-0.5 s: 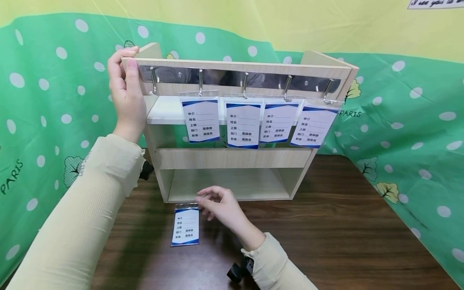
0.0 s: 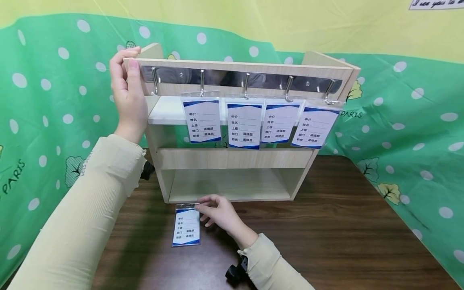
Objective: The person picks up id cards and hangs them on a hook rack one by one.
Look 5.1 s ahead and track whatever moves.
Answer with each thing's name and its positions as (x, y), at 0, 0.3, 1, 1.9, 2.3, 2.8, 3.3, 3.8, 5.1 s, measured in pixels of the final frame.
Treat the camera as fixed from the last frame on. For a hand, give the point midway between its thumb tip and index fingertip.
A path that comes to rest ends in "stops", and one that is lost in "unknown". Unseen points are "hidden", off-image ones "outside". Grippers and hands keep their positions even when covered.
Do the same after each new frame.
blue and white ID card in clear holder: (186, 226) (186, 226) (186, 226) (187, 229) (189, 229) (192, 233) (194, 235) (197, 230) (196, 222)
right hand: (203, 206) (201, 208) (198, 219) (200, 228) (196, 217) (198, 221) (201, 221) (205, 213) (203, 202)

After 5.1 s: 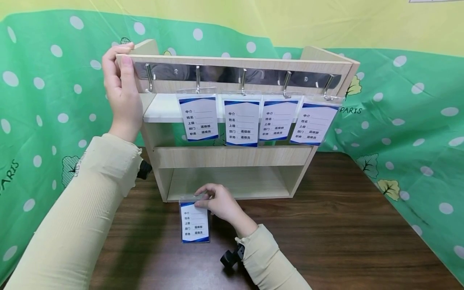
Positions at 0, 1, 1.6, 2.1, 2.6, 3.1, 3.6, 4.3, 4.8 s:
blue and white ID card in clear holder: (194, 221) (193, 224) (194, 227) (193, 228) (192, 228) (189, 225) (182, 216) (178, 211) (184, 188)
right hand: (201, 201) (199, 205) (197, 205) (196, 205) (195, 205) (194, 203) (192, 196) (191, 187) (194, 163)

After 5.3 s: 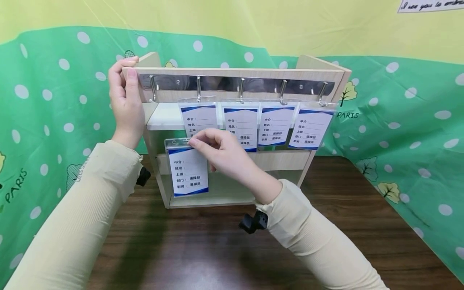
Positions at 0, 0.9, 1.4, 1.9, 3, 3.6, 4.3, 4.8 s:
blue and white ID card in clear holder: (188, 168) (161, 131) (157, 129) (155, 132) (154, 133) (153, 131) (159, 127) (159, 127)
right hand: (195, 143) (166, 107) (161, 99) (158, 98) (157, 97) (162, 98) (164, 94) (175, 97)

